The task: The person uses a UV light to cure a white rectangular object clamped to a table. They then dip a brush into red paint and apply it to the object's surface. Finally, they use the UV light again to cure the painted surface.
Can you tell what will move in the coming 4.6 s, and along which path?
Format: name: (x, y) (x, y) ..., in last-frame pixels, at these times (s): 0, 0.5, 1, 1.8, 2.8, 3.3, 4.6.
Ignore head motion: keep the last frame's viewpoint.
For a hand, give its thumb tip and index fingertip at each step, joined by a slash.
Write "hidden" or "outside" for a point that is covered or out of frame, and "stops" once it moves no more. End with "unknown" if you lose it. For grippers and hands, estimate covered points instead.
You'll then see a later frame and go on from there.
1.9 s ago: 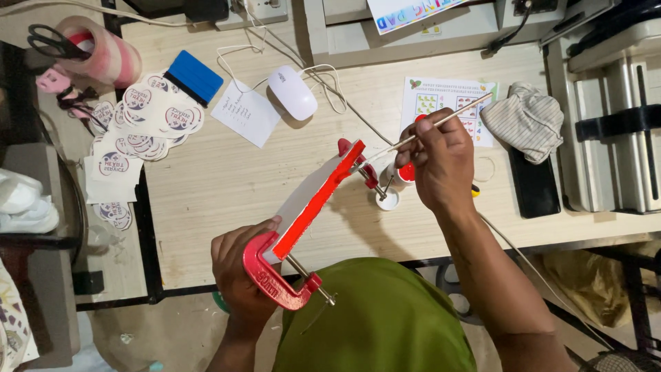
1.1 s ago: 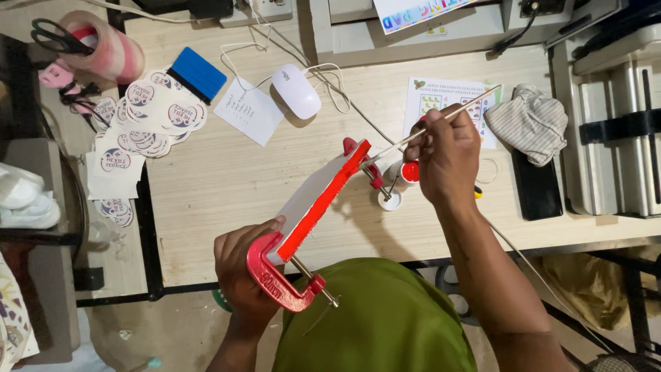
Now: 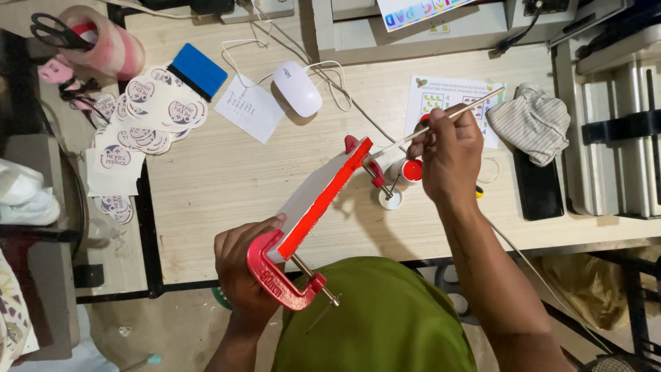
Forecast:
thin paintbrush: (434, 124) (421, 141) (414, 138) (443, 109) (437, 104) (473, 122) (458, 171)
left hand: (291, 248)/(278, 226) (293, 247)/(282, 228) (292, 247)/(279, 227) (283, 245)/(272, 225) (280, 247)/(269, 226) (281, 244)/(268, 229) (278, 242)/(269, 228)
right hand: (438, 111)/(435, 121) (424, 127)/(425, 134) (415, 123)/(417, 133) (459, 96)/(450, 104) (450, 92)/(443, 98) (475, 114)/(473, 120) (474, 169)/(467, 171)

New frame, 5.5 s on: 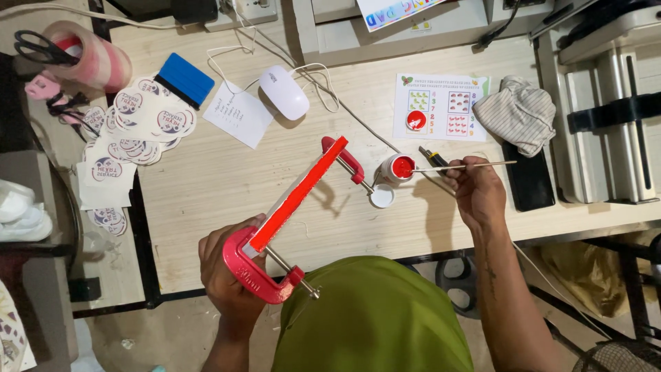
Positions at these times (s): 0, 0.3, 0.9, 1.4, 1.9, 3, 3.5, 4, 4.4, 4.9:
thin paintbrush: (458, 166) (466, 161) (443, 127) (419, 113) (428, 102) (421, 106) (415, 113) (428, 108) (423, 118) (414, 123)
left hand: (267, 240)/(257, 229) (266, 240)/(257, 230) (271, 248)/(258, 233) (267, 253)/(252, 231) (265, 253)/(253, 231) (267, 251)/(252, 231) (268, 250)/(254, 229) (268, 254)/(254, 233) (266, 250)/(254, 231) (266, 248)/(254, 231)
right hand: (473, 163)/(469, 160) (483, 151)/(477, 158) (459, 117)/(451, 124) (424, 100)/(421, 107) (434, 89)/(431, 98) (430, 91)/(428, 97) (421, 98)/(419, 107) (436, 94)/(431, 100) (437, 106)/(425, 113) (426, 113)/(415, 118)

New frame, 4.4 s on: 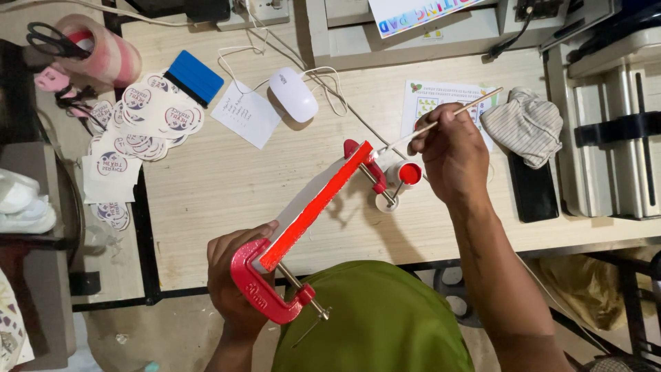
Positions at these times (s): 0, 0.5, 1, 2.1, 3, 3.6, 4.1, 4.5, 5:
thin paintbrush: (435, 123) (426, 128) (424, 126) (444, 113) (434, 116) (467, 113) (440, 108) (441, 107) (435, 114)
right hand: (450, 112)/(438, 118) (438, 119)/(427, 123) (425, 122)/(415, 125) (457, 104)/(446, 107) (449, 105)/(437, 107) (473, 104)/(466, 109) (452, 94)/(442, 106) (455, 93)/(444, 103) (448, 99)/(439, 111)

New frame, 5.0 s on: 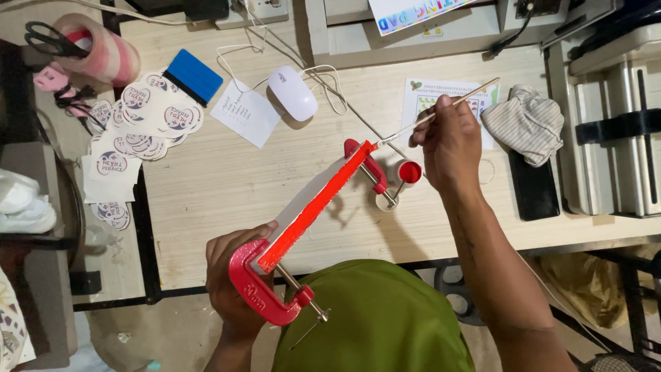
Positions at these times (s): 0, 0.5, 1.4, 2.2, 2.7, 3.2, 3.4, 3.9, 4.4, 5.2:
white paper pad with red edge and two red C-clamps: (309, 207) (311, 208) (312, 206) (313, 194) (314, 179) (313, 174) (310, 175) (310, 180) (308, 183) (301, 189)
thin paintbrush: (434, 114) (430, 118) (403, 151) (382, 166) (363, 156) (377, 134) (387, 125) (402, 115) (408, 110) (427, 109)
left hand: (274, 250)/(263, 232) (278, 251)/(266, 232) (286, 255)/(273, 232) (296, 240)/(282, 218) (296, 217)/(283, 201) (288, 214)/(280, 199) (285, 218)/(277, 206) (284, 223)/(274, 209) (282, 227)/(273, 212) (262, 226)/(250, 218)
right hand: (447, 98)/(438, 110) (441, 104)/(433, 117) (412, 139)/(408, 147) (400, 149)/(396, 161) (375, 142)/(374, 151) (385, 122)/(382, 133) (398, 114)/(395, 121) (409, 103)/(406, 113) (413, 98)/(409, 109) (441, 102)/(430, 106)

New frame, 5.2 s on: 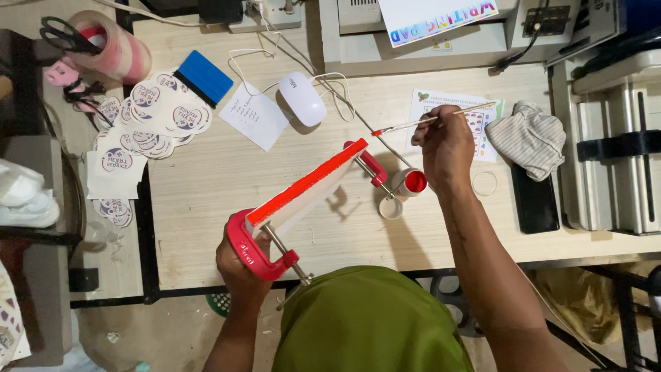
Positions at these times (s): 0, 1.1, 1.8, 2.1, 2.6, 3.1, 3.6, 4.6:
white paper pad with red edge and two red C-clamps: (307, 191) (273, 193) (274, 194) (274, 193) (278, 196) (276, 196) (281, 198) (278, 209)
thin paintbrush: (434, 118) (469, 154) (428, 175) stops
white jar lid: (390, 208) (390, 208) (390, 208) (390, 208) (392, 206) (435, 206) (428, 185) (409, 173)
left hand: (267, 227)/(255, 219) (233, 230)/(230, 223) (234, 226)/(233, 222) (233, 227)/(232, 223) (238, 227)/(239, 228) (237, 228)/(236, 224) (244, 232)/(241, 231) (233, 250)/(228, 240)
right hand: (446, 112)/(435, 115) (456, 174)/(460, 156) (435, 203)/(427, 181) (435, 198)/(426, 184) (382, 226)/(402, 198) (425, 216)/(444, 194) (416, 201)/(428, 165) (339, 216)/(343, 169)

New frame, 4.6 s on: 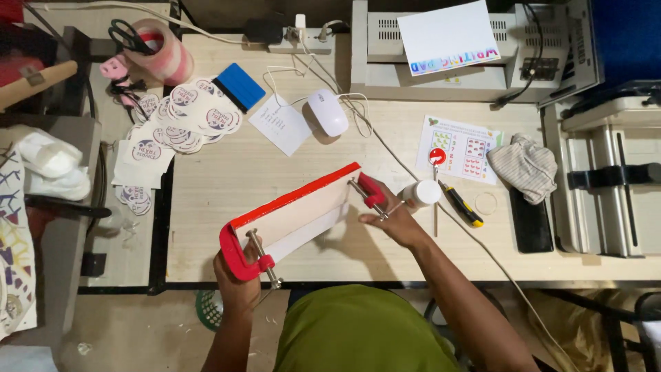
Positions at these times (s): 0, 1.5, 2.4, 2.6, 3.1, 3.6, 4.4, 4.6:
white paper pad with red edge and two red C-clamps: (297, 211) (264, 181) (269, 180) (282, 181) (285, 186) (286, 190) (282, 183) (268, 180)
small white UV lamp: (327, 113) (343, 113) (362, 101) (350, 95) (311, 114) (280, 146) (330, 129) (343, 139)
left hand: (251, 245)/(246, 235) (245, 218)/(240, 196) (249, 215)/(245, 195) (254, 214)/(257, 201) (266, 214)/(261, 201) (275, 219)/(264, 199) (273, 218)/(264, 204) (277, 211)/(267, 194)
right hand: (359, 220)/(364, 178) (344, 138)/(364, 107) (368, 130)/(391, 101) (365, 132)/(381, 92) (345, 154)/(346, 107) (313, 184)/(324, 145) (346, 154)/(366, 130) (358, 152)/(370, 141)

